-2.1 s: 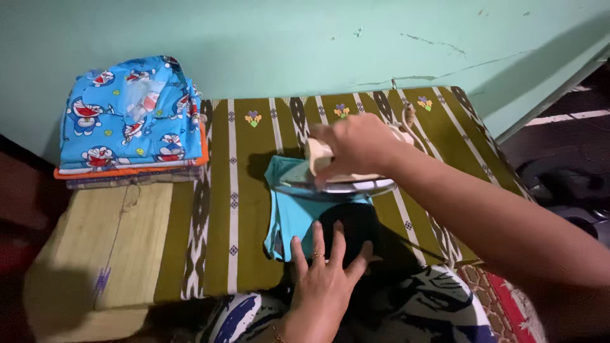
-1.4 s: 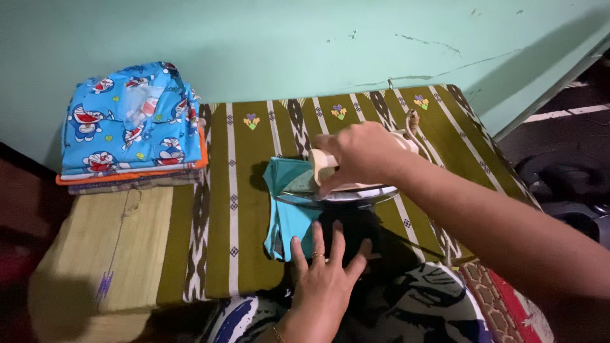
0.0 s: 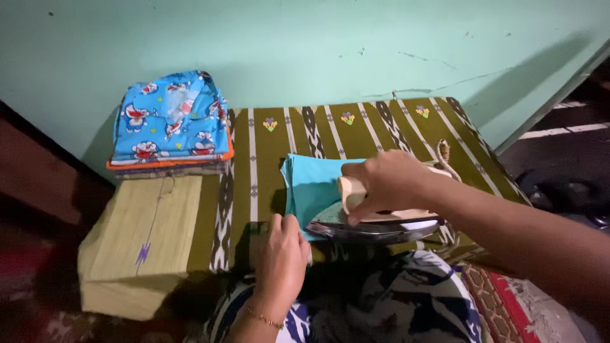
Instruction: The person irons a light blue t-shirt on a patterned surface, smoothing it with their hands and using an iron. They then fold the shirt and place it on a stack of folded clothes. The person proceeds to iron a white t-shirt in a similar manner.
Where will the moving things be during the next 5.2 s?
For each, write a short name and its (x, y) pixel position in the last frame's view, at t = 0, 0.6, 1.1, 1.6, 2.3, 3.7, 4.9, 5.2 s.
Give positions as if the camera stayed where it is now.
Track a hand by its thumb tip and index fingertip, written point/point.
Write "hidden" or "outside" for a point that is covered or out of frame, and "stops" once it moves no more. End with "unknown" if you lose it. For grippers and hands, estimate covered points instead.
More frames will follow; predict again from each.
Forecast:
cream clothes iron: (379, 210) (363, 157) (430, 104) (445, 106) (445, 106) (445, 106) (419, 111) (372, 172)
light blue t-shirt: (324, 192) (324, 192) (339, 201) (345, 189) (355, 113) (344, 183) (339, 188) (339, 188)
left hand: (302, 235)/(294, 232) (320, 242)/(313, 226) (356, 180)/(356, 159) (346, 165)/(347, 153) (303, 137)/(310, 134) (306, 153)/(302, 148) (372, 280)/(367, 223) (341, 251)/(335, 216)
right hand: (351, 227)/(348, 184) (330, 162)/(343, 127) (442, 91)/(448, 88) (459, 140)/(470, 133) (392, 154)/(391, 145) (374, 160)/(384, 164) (433, 100)/(443, 89) (337, 179)/(350, 137)

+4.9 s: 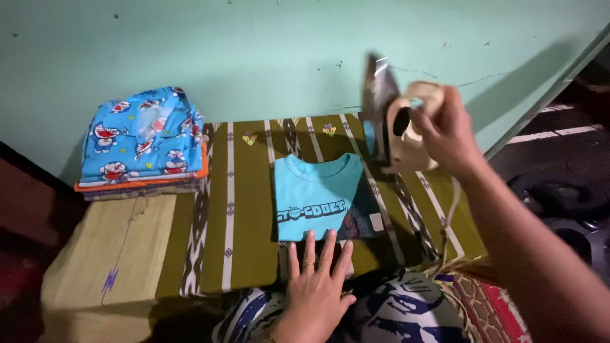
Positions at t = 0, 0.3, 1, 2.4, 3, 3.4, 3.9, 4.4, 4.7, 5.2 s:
cream clothes iron: (396, 124) (350, 189) (335, 174) (329, 204) (327, 210) (333, 196) (378, 217) (444, 134) (443, 95) (430, 104)
light blue t-shirt: (324, 198) (324, 198) (324, 198) (324, 198) (324, 198) (324, 198) (324, 198) (333, 202) (335, 204) (338, 201)
left hand: (356, 299)/(350, 239) (324, 268)/(317, 232) (322, 275)/(311, 247) (281, 227)/(273, 222) (258, 226)/(261, 216) (264, 178)/(264, 163) (296, 187)/(288, 163) (289, 184)/(277, 185) (296, 203)/(280, 203) (295, 203)/(282, 194)
right hand: (413, 110)/(423, 99) (316, 195)/(329, 150) (294, 182)/(307, 140) (292, 152)/(302, 133) (299, 167)/(301, 153) (307, 146)/(309, 130) (359, 172)/(364, 149) (447, 108)/(442, 99) (466, 83)/(479, 82) (447, 104)/(462, 102)

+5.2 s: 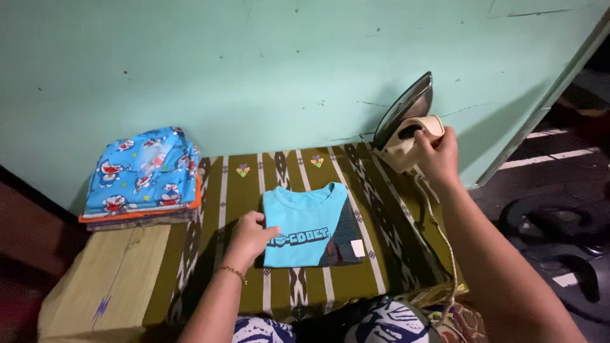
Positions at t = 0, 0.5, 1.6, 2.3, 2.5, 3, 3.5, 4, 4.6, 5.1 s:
light blue t-shirt: (311, 227) (306, 223) (112, 134) (138, 163) (153, 160) stops
left hand: (278, 230)/(266, 222) (281, 223)/(278, 218) (76, 144)/(80, 130) (90, 175)/(91, 167) (114, 137)/(99, 129) (130, 156)/(114, 142) (45, 259)/(30, 236) outside outside outside
right hand: (415, 134)/(430, 130) (343, 216)/(353, 223) (155, 134)/(167, 118) (165, 153)/(184, 130) (151, 131)/(166, 108) (139, 167)/(159, 139) (78, 246)/(76, 210) outside outside outside

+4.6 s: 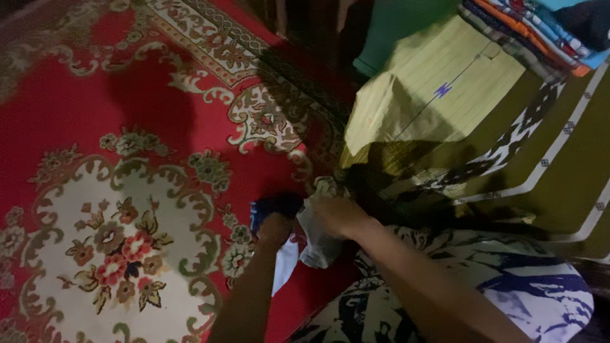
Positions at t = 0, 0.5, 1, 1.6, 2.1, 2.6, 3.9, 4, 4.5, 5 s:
white t-shirt with car print: (320, 236) (322, 244) (349, 250) outside outside outside outside outside outside outside
left hand: (292, 221)/(286, 221) (313, 222)/(309, 214) (349, 214)/(350, 204) outside outside unknown
right hand: (324, 219)/(317, 207) (341, 219)/(322, 207) (375, 250)/(369, 218) outside unknown

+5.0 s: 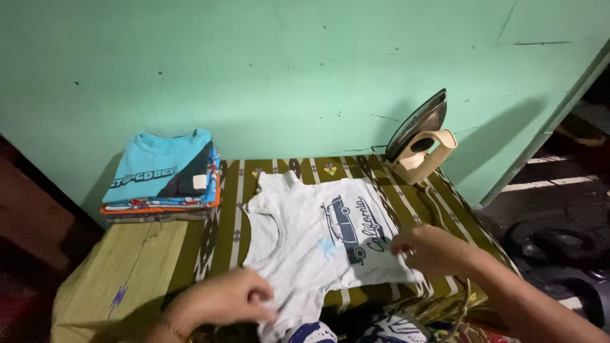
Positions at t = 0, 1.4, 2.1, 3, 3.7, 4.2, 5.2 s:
cream clothes iron: (420, 147) (403, 147) (327, 211) (351, 199) (354, 236) (340, 224) (347, 245)
white t-shirt with car print: (319, 243) (298, 239) stops
left hand: (268, 312)/(268, 295) (349, 286)/(330, 252) (335, 308)/(334, 296) (336, 312)/(337, 283) (292, 282)/(275, 256) (269, 269)/(265, 249) (281, 268)/(273, 233)
right hand: (405, 254)/(389, 254) (408, 136)/(420, 123) (297, 210)/(310, 176) (322, 200)/(331, 167) (328, 246)/(338, 211) (313, 229)/(325, 199) (320, 257)/(322, 211)

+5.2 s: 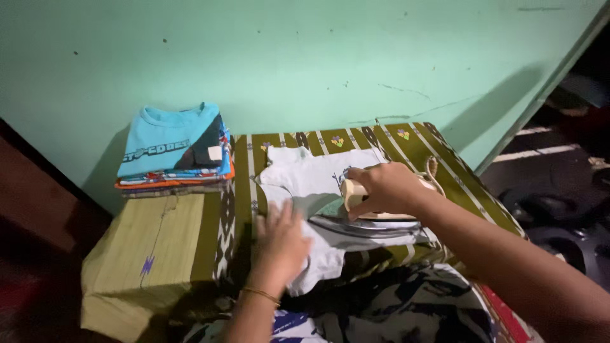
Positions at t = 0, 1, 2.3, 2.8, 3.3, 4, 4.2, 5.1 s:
cream clothes iron: (376, 209) (379, 184) (394, 205) (355, 220) (374, 216) (369, 212) (348, 201) (417, 180)
left hand: (309, 235)/(299, 203) (329, 251)/(311, 222) (328, 247)/(304, 218) (287, 236)/(295, 223) (266, 232)/(278, 219) (303, 240)/(301, 228) (323, 268)/(323, 246) (378, 258)/(371, 238)
right hand: (350, 221)/(348, 180) (349, 176)/(364, 149) (368, 207)/(371, 183) (339, 239)/(335, 201) (354, 231)/(348, 197) (348, 222)/(346, 178) (323, 212)/(329, 175) (385, 165)/(402, 142)

